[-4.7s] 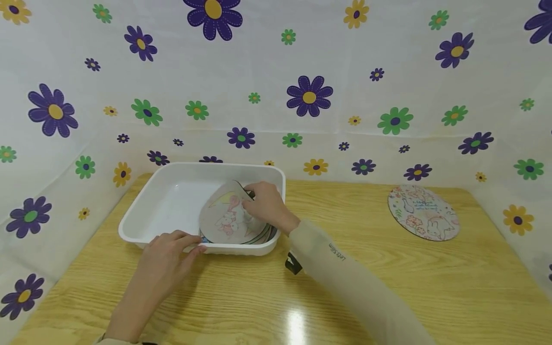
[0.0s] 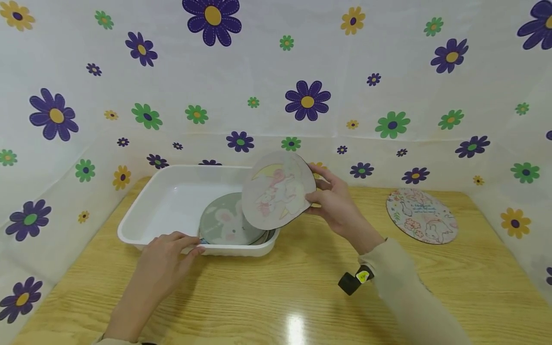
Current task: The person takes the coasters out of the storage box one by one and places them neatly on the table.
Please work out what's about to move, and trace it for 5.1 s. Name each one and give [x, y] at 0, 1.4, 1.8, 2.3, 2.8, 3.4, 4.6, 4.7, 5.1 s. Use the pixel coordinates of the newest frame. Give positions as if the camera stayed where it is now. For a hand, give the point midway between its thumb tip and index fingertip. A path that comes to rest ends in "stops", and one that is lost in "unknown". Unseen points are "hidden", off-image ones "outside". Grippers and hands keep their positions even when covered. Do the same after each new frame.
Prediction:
pale pink cartoon coaster: [278, 190] [327, 191] [339, 194] [345, 197] [351, 198] [354, 202] [354, 210] stops
right hand: [296, 179] [341, 183] [351, 187] [355, 190] [360, 189] [365, 190] [371, 202] [372, 203] [373, 206]

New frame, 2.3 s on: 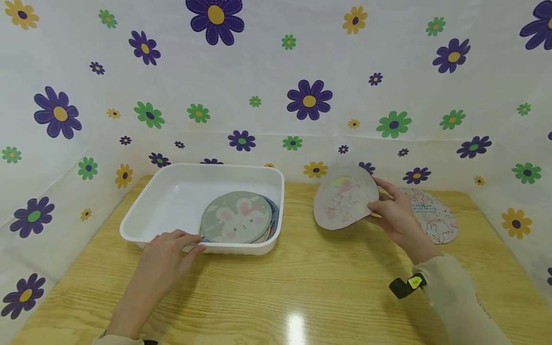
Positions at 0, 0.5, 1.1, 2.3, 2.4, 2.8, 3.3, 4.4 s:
pale pink cartoon coaster: [346, 196] [352, 197] [355, 202] [355, 209] stops
right hand: [356, 189] [362, 189] [366, 190] [372, 202] [373, 203] [374, 206] [373, 208] [368, 210]

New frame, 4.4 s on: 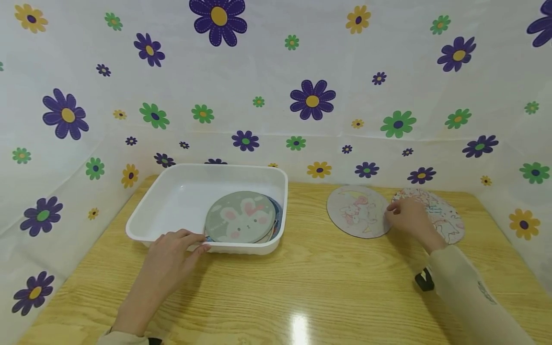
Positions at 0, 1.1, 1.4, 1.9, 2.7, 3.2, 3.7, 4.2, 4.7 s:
white plastic storage box: [208, 208] [208, 207] [207, 207] [208, 208] [196, 208] [187, 207] stops
left hand: [204, 239] [204, 239] [204, 239] [204, 239] [192, 240] [184, 239] stops
right hand: [371, 210] [340, 217] [330, 216] [318, 216] [307, 218] [303, 218] [290, 216] [273, 212] [259, 207]

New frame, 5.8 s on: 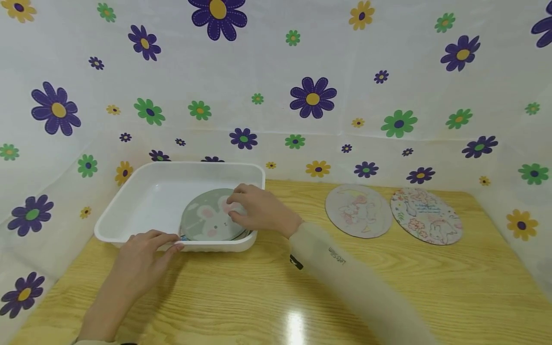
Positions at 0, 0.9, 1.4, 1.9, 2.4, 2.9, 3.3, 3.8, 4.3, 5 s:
green bunny coaster: [216, 215] [215, 215] [215, 214] [214, 212] [212, 212] [208, 212] [206, 211] [203, 207] [210, 199] [228, 191]
right hand: [224, 207] [219, 208] [220, 199] [222, 190] [215, 193] [206, 194] [204, 192] [208, 184] [222, 176] [246, 169]

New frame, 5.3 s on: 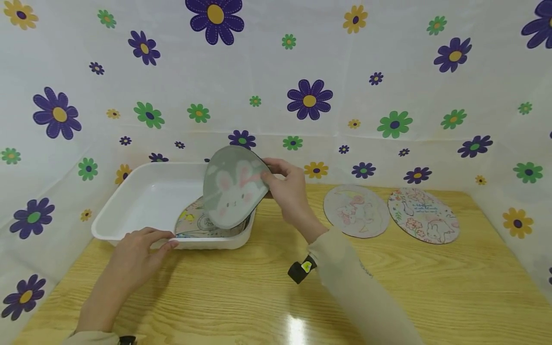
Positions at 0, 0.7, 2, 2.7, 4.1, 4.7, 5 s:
green bunny coaster: [236, 187] [260, 184] [295, 187] [289, 193] [291, 205] stops
right hand: [254, 167] [278, 167] [309, 174] [301, 178] [304, 190] [306, 192] [310, 197]

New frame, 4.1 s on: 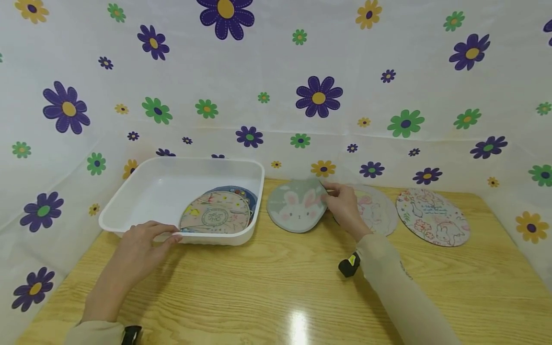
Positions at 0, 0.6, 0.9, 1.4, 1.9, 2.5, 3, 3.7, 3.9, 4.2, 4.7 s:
right hand: [311, 189] [312, 191] [316, 196] [316, 199] [317, 200] [308, 206] [290, 225] [287, 220] [277, 211] [252, 196] [226, 199]

